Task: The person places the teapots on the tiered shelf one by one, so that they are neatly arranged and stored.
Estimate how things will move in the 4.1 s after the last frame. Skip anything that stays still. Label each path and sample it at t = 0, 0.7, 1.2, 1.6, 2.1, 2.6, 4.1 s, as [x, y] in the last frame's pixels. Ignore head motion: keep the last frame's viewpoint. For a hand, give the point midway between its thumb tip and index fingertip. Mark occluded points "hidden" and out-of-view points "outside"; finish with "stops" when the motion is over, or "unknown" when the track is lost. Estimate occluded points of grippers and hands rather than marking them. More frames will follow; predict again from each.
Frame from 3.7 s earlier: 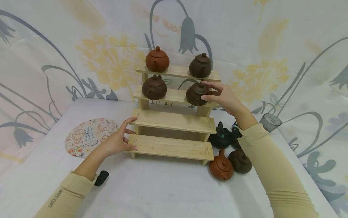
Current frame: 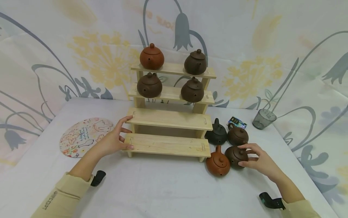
brown side-handled clay teapot: [237, 157] [236, 157] [237, 156] [241, 153] [236, 142] [217, 133] [159, 123]
right hand: [239, 154] [235, 156] [235, 155] [238, 152] [234, 142] [216, 133] [158, 123]

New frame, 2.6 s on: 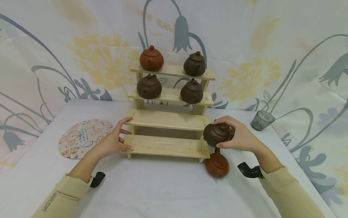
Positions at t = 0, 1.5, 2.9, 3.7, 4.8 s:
brown side-handled clay teapot: [216, 134] [159, 124] [149, 117] stops
right hand: [215, 134] [158, 124] [179, 122] [209, 131] [240, 137]

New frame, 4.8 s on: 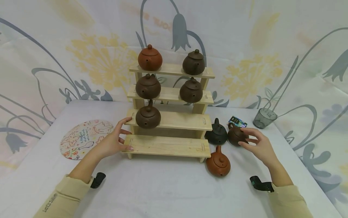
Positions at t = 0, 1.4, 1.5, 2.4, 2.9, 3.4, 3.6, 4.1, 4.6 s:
brown clay teapot with loop handle: [238, 136] [239, 138] [240, 138] [227, 131] [212, 127] [195, 120] [192, 119] stops
right hand: [241, 135] [237, 133] [238, 133] [224, 126] [208, 122] [191, 115] [188, 114] [201, 117] [216, 130]

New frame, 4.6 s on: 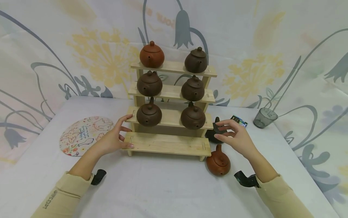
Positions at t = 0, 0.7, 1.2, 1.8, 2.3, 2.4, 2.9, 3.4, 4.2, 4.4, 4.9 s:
red side-handled clay teapot: [218, 163] [218, 163] [218, 163] [224, 161] [212, 156] [209, 156] [192, 152] [175, 151] [153, 146] [150, 145] [146, 144]
right hand: [217, 129] [220, 153] [218, 163] [223, 162] [214, 157] [210, 156] [193, 153] [174, 151] [152, 146] [149, 146] [145, 144]

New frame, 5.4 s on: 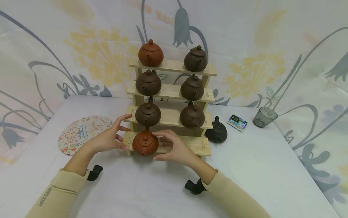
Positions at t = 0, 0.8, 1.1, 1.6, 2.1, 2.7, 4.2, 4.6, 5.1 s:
black clay teapot: [217, 132] [217, 132] [217, 132] [217, 132] [217, 132] [217, 132] [223, 142] [221, 146] [209, 153]
right hand: [155, 145] [188, 146] [200, 144] [214, 137] [222, 129] [221, 123] [221, 137] [218, 140] [206, 147]

